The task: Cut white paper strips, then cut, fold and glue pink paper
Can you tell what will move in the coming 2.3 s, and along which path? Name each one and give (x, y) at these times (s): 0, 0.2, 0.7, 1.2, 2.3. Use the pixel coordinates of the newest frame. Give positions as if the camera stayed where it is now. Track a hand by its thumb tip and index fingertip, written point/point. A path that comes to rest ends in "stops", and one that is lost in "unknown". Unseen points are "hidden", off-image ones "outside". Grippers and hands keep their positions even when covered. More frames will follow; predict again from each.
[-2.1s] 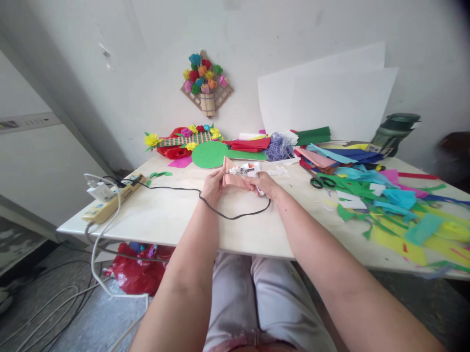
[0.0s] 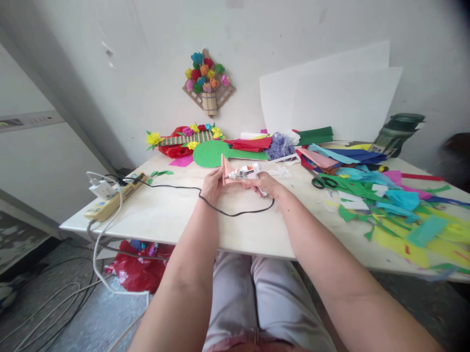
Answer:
right hand: (242, 181)/(251, 185) (242, 179)/(250, 184) (241, 180)/(249, 184) (241, 182)/(242, 183) (241, 181)/(247, 185)

